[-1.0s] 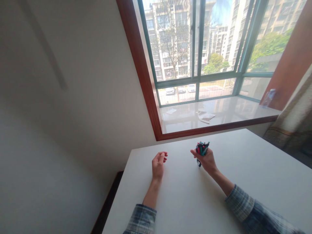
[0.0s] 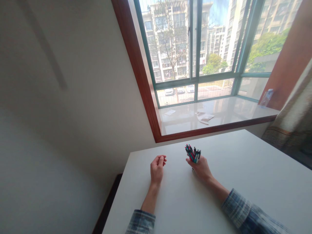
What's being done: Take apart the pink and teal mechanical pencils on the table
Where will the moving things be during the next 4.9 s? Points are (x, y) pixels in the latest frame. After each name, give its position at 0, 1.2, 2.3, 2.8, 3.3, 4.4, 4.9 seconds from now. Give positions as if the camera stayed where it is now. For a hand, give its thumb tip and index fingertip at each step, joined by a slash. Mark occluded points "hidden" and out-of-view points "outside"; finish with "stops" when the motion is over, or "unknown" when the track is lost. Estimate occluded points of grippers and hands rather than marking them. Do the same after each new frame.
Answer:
bunch of pink and teal pencils: (194, 155) (228, 150) (234, 152) stops
teal mechanical pencil: hidden hidden (220, 150) (218, 152) (182, 158) stops
left hand: (164, 156)/(167, 158) (175, 158)/(176, 161) (179, 154)/(180, 157) (177, 152)/(179, 155) unknown
right hand: (189, 159)/(189, 160) (223, 150)/(233, 143) (218, 149)/(218, 148) (215, 150)/(214, 149) (183, 164)/(176, 165) (190, 149)/(198, 158) (189, 149)/(192, 156)

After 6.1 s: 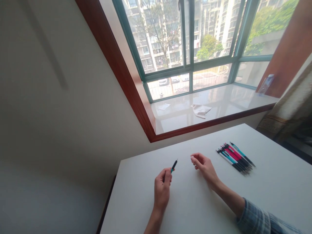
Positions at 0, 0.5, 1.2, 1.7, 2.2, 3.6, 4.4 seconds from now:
teal mechanical pencil: (171, 172) (164, 170) (172, 176) (179, 178) stops
small metal pencil tip: (191, 157) (178, 165) stops
left hand: (171, 168)/(175, 171) (164, 167)/(165, 166) (176, 174)/(176, 173) (182, 178)/(183, 178) (182, 177)/(182, 182) (179, 175)/(182, 179) (182, 177)/(183, 178)
right hand: (191, 158)/(189, 159) (180, 165)/(178, 166) (184, 171)/(191, 177) (184, 167)/(194, 175) (184, 167)/(193, 175) (186, 169)/(183, 159) (186, 169)/(184, 160)

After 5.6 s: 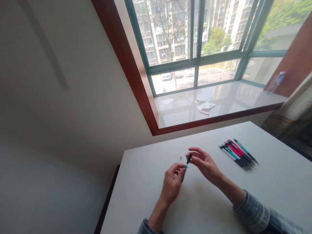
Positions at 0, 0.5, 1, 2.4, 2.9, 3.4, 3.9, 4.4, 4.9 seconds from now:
teal mechanical pencil: (184, 172) (184, 172) (175, 167) (182, 170) (176, 167) (177, 167) (181, 170) (179, 177) (181, 174)
black pencil grip section: (189, 158) (196, 150) (186, 162) (183, 162) stops
thin inner lead tube: hidden hidden hidden hidden hidden hidden (184, 163) (188, 167) (189, 173)
left hand: (186, 168)/(188, 168) (185, 169)/(185, 169) (175, 161)/(175, 162) (183, 169)/(184, 169) (178, 166)/(178, 165) (179, 166)/(179, 165) (183, 169)/(184, 167) (180, 165)/(181, 165) (179, 164)/(178, 163)
right hand: (191, 157)/(188, 150) (198, 148)/(197, 145) (187, 160)/(186, 158) (192, 152)/(190, 152) (186, 160)/(184, 156) (187, 162)/(183, 158) (187, 157)/(187, 160) (188, 158)/(187, 151) (189, 166)/(185, 165)

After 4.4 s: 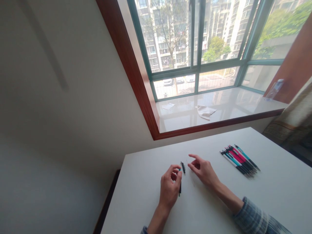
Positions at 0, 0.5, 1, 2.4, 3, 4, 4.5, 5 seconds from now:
teal mechanical pencil: (180, 182) (182, 179) (188, 168) (191, 163) (191, 159) (189, 159) (183, 165) (178, 171)
left hand: (181, 171)/(182, 170) (180, 169)/(179, 168) (180, 168)/(179, 168) (186, 181)/(185, 184) (186, 178)/(186, 181) (186, 175)/(185, 179) (181, 169)/(181, 164) (179, 167)/(178, 164)
right hand: (189, 164)/(188, 157) (190, 172)/(186, 170) (188, 171)/(189, 170) (192, 159)/(190, 160) (193, 158)/(191, 158) (190, 161)/(189, 159) (186, 170)/(186, 167) (184, 181)/(180, 176)

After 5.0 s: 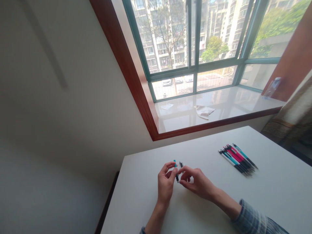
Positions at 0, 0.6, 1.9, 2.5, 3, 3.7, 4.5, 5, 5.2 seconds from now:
teal mechanical pencil: (176, 171) (179, 172) (181, 174) (182, 174) (182, 174) (183, 182) stops
white and black mechanical pencil: hidden hidden hidden hidden hidden hidden (229, 161) (226, 171) (207, 157)
left hand: (177, 167)/(176, 165) (179, 173)/(181, 168) (180, 175)/(182, 167) (181, 175)/(182, 167) (181, 174)/(183, 167) (180, 172)/(180, 166) (181, 179)/(182, 171) (182, 179)/(185, 176) (185, 180)/(188, 179)
right hand: (182, 181)/(178, 177) (185, 170)/(183, 169) (188, 171)/(185, 170) (188, 172)/(184, 170) (188, 172)/(184, 169) (190, 172)/(185, 168) (222, 155)/(222, 154) (217, 156)/(215, 151) (215, 156)/(214, 154)

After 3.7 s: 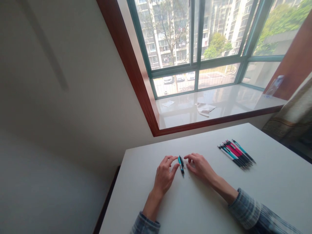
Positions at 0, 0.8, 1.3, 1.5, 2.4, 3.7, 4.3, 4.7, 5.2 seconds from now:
white and black mechanical pencil: hidden (227, 155) (223, 162) (205, 148) (190, 171) (189, 170) (189, 171) (177, 163) (177, 161)
small metal pencil tip: hidden hidden hidden hidden hidden hidden (201, 161) (194, 154) (189, 155)
left hand: (179, 163)/(180, 158) (180, 169)/(181, 162) (180, 169)/(183, 166) (183, 170)/(187, 169) (191, 174)/(193, 171) (189, 170)/(191, 175) (187, 168)/(189, 183) (176, 163)/(182, 169) (177, 162)/(182, 165)
right hand: (188, 163)/(184, 160) (221, 149)/(220, 148) (215, 149)/(213, 144) (213, 147)/(213, 146) (201, 158)/(208, 168) (199, 161)/(197, 160) (203, 160)/(201, 158) (195, 155)/(192, 152) (190, 157)/(186, 154)

